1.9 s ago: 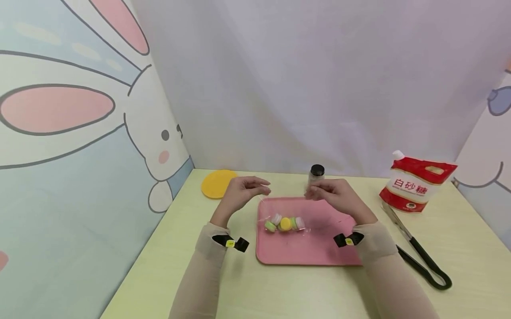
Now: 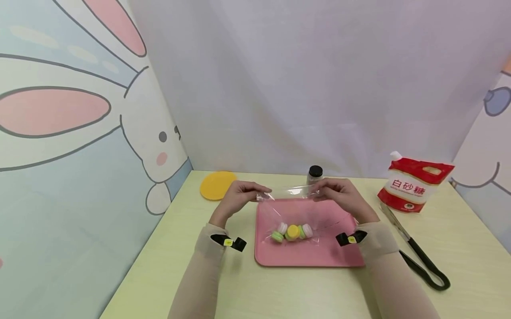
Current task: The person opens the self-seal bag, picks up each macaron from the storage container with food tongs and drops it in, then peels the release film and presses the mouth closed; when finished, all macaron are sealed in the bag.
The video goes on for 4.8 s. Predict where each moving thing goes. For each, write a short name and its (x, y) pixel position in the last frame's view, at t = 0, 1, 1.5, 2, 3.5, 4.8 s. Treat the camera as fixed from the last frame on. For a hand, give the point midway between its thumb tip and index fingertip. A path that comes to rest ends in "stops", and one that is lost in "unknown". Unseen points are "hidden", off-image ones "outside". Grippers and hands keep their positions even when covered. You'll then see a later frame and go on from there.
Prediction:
left hand: (265, 193) (282, 197) (291, 208) (289, 207) (271, 202) unknown
right hand: (318, 191) (308, 197) (302, 211) (308, 209) (327, 205) unknown

